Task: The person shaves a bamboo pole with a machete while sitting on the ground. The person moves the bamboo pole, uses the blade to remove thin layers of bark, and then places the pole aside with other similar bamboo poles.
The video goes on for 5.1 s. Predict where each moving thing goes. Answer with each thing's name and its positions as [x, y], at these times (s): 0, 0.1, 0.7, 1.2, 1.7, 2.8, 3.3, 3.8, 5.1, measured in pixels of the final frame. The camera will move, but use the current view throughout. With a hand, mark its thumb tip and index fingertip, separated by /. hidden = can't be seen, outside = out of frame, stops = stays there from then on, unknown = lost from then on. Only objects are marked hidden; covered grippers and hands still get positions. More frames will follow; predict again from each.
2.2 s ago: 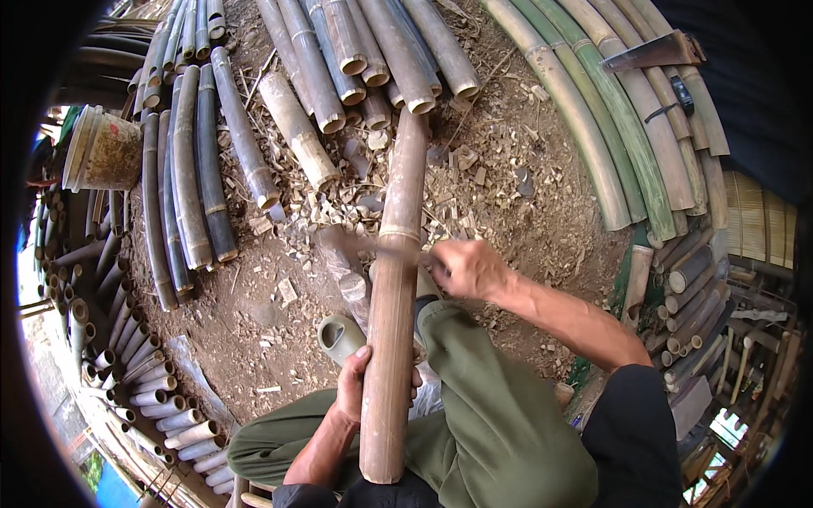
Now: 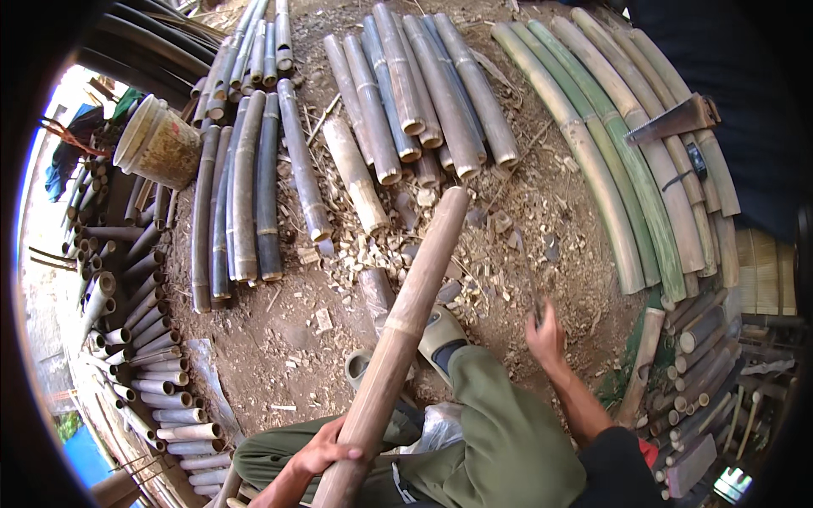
brown bamboo pole: [399, 333] [360, 294] [510, 41] [354, 99] stops
machete: [533, 295] [556, 318] [556, 314] [556, 314] [556, 314] [556, 314] [556, 314] [556, 314] [329, 347]
hand saw: [676, 121] [676, 121] [676, 121] [676, 121] [676, 121] [758, 244] [747, 184] [747, 184] hidden
black and blue tape measure: [696, 160] [696, 160] [696, 160] [699, 102] [601, 274] stops
brown bamboo pole with white spots: hidden hidden [654, 110] [654, 110] [654, 110] [654, 110] [694, 87] [637, 61] [239, 361]
thin brown bamboo pole: hidden hidden hidden hidden hidden hidden hidden [685, 102] [442, 218]
left hand: [360, 453]/[370, 422] [355, 441]/[356, 400] [528, 91]/[507, 62] [522, 64]/[503, 59] [482, 92]/[470, 90] [678, 132]/[674, 127] [701, 98]/[686, 107] [645, 108]/[621, 89] [256, 371]/[259, 350]
right hand: [532, 316]/[547, 297] [551, 356]/[577, 333] [685, 205]/[698, 192] [696, 106]/[703, 106] [676, 98]/[673, 107] [744, 253]/[752, 262] [712, 118]/[712, 122] [719, 136]/[726, 138] [333, 387]/[343, 374]

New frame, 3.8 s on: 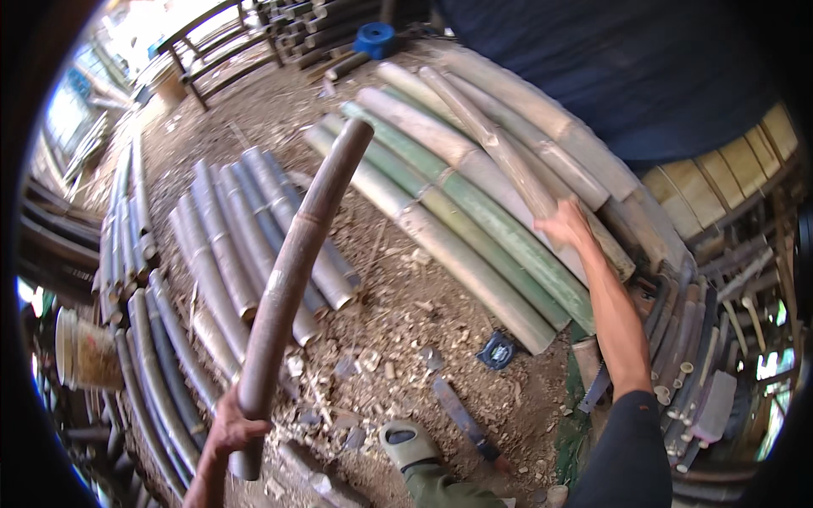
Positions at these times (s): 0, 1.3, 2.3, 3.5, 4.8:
machete: [465, 419] outside outside outside outside
brown bamboo pole with white spots: [295, 267] outside outside outside outside
thin brown bamboo pole: [498, 146] [282, 435] stops
left hand: [272, 429]/[256, 391] outside outside outside outside
right hand: [537, 226]/[558, 208] outside outside outside outside

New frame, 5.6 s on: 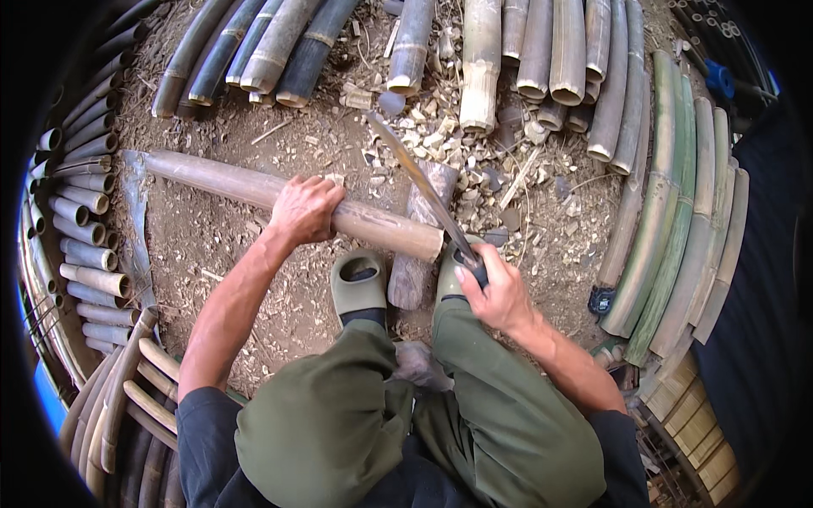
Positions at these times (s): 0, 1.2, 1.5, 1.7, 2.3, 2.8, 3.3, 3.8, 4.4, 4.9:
machete: [432, 203] [449, 238] [427, 235] [419, 218] [439, 237] [426, 209] [429, 228] [437, 214] [433, 216] [450, 236]
brown bamboo pole with white spots: [292, 198] [299, 209] [288, 201] [281, 203] [282, 208] [291, 207] [270, 188] [294, 203] [287, 200] [294, 208]
left hand: [329, 222]/[336, 195] [324, 233]/[334, 202] [316, 231]/[323, 207] [311, 232]/[316, 209] [315, 238]/[321, 215] [326, 224]/[331, 199] [309, 199]/[316, 177] [319, 233]/[330, 202] [314, 225]/[323, 205] [324, 215]/[331, 197]
right hand: [461, 271]/[473, 253] [471, 278]/[481, 267] [461, 286]/[474, 267] [454, 288]/[467, 271] [468, 287]/[478, 272] [458, 281]/[471, 262] [450, 260]/[462, 243] [468, 285]/[481, 265] stops

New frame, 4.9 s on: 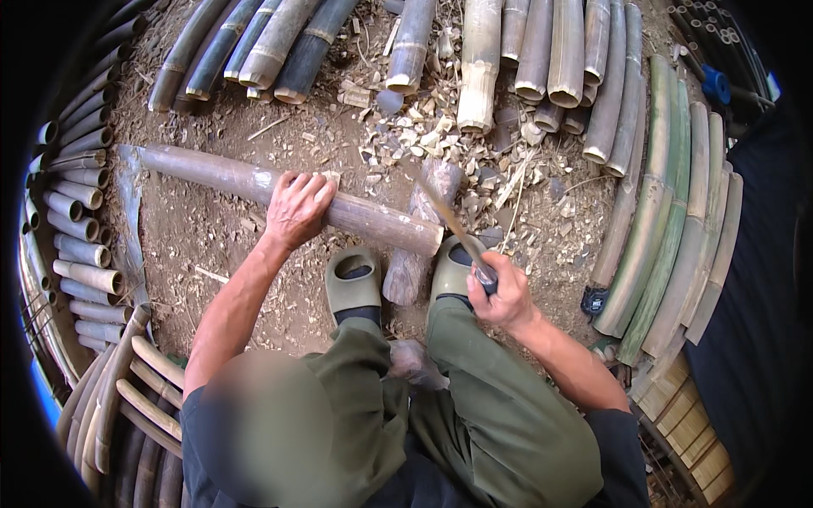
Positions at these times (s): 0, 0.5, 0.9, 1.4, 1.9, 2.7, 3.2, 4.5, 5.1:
machete: [451, 224] [441, 218] [456, 271] [544, 328] [455, 296] [380, 239] [365, 261] [413, 234] [401, 245]
brown bamboo pole with white spots: [291, 194] [284, 185] [197, 241] hidden [256, 271] [255, 259] [241, 257] [267, 247] [260, 247]
left hand: [322, 202]/[329, 183] [319, 186]/[324, 172] [238, 258]/[243, 226] unknown
right hand: [464, 271]/[477, 256] [469, 258]/[480, 245] [465, 328]/[481, 312] [550, 381]/[568, 359] [491, 371]/[504, 343] [429, 326]/[444, 304] [427, 319]/[440, 298] [443, 325]/[457, 302] [438, 311]/[449, 293]

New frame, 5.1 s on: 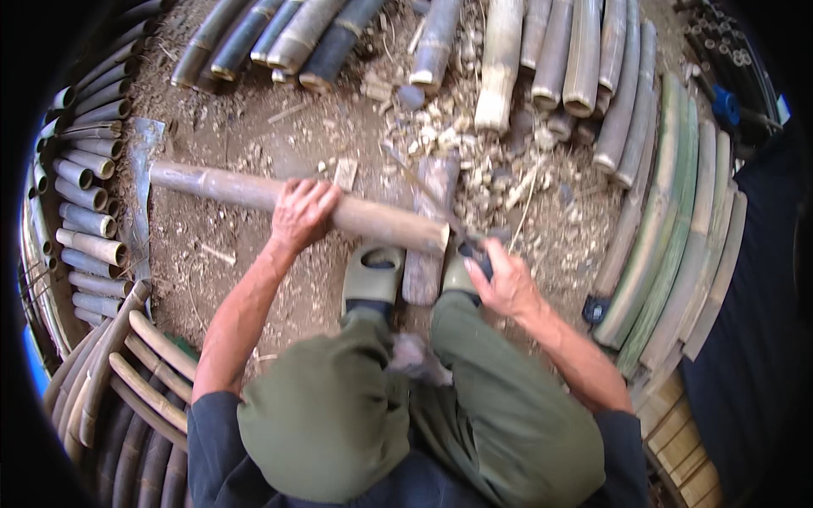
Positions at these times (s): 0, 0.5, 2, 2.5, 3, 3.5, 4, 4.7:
machete: [441, 207] [460, 236] [444, 224] [461, 231] [456, 225] [455, 204] [442, 179] [463, 223]
brown bamboo pole with white spots: [299, 202] [305, 210] [287, 213] [305, 207] [312, 192] [305, 183] [302, 198] [312, 194]
left hand: [330, 214]/[337, 192] [327, 235]/[343, 199] [319, 214]/[327, 190] [326, 230]/[347, 196] [328, 212]/[341, 191] [327, 204]/[340, 182] [332, 203]/[340, 187] [333, 223]/[354, 190]
right hand: [471, 270]/[481, 255] [484, 281]/[495, 266] [475, 271]/[487, 257] [489, 283]/[500, 270] [484, 271]/[493, 255] [483, 260]/[492, 248] [471, 275]/[484, 254] [487, 268]/[499, 257]

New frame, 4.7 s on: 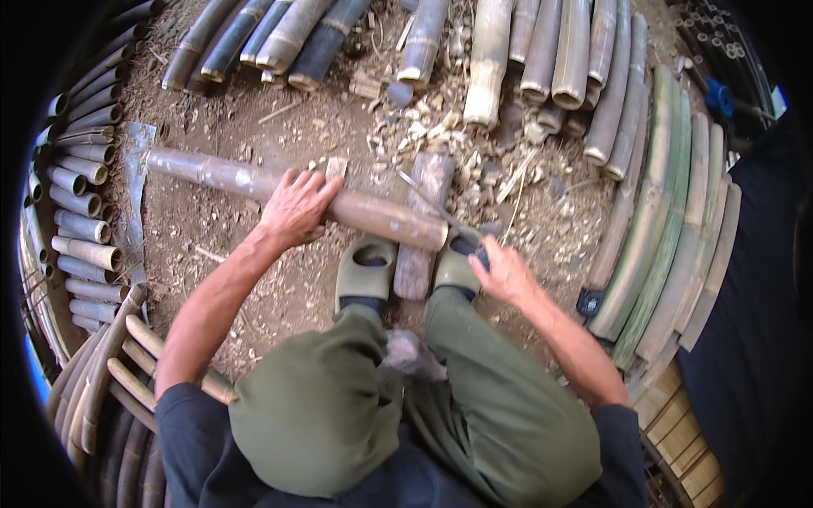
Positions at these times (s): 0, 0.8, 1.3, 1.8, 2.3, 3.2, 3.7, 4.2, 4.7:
machete: [447, 217] [443, 238] [436, 235] [412, 198] [441, 212] [413, 267] [613, 447] outside [649, 507]
brown bamboo pole with white spots: [296, 194] [286, 197] [281, 208] [271, 194] [277, 208] [224, 224] [394, 357] outside [657, 507]
left hand: [318, 223]/[337, 188] [308, 217]/[324, 198] [314, 220]/[328, 200] [307, 203]/[316, 184] [301, 235]/[313, 201] [263, 249]/[276, 213] [241, 408]/[226, 367] outside outside
right hand: [473, 262]/[485, 250] [462, 269]/[474, 254] [464, 273]/[478, 261] [449, 260]/[460, 243] [465, 275]/[477, 262] [420, 296]/[440, 276] [585, 471]/[586, 466] outside outside/[648, 505]

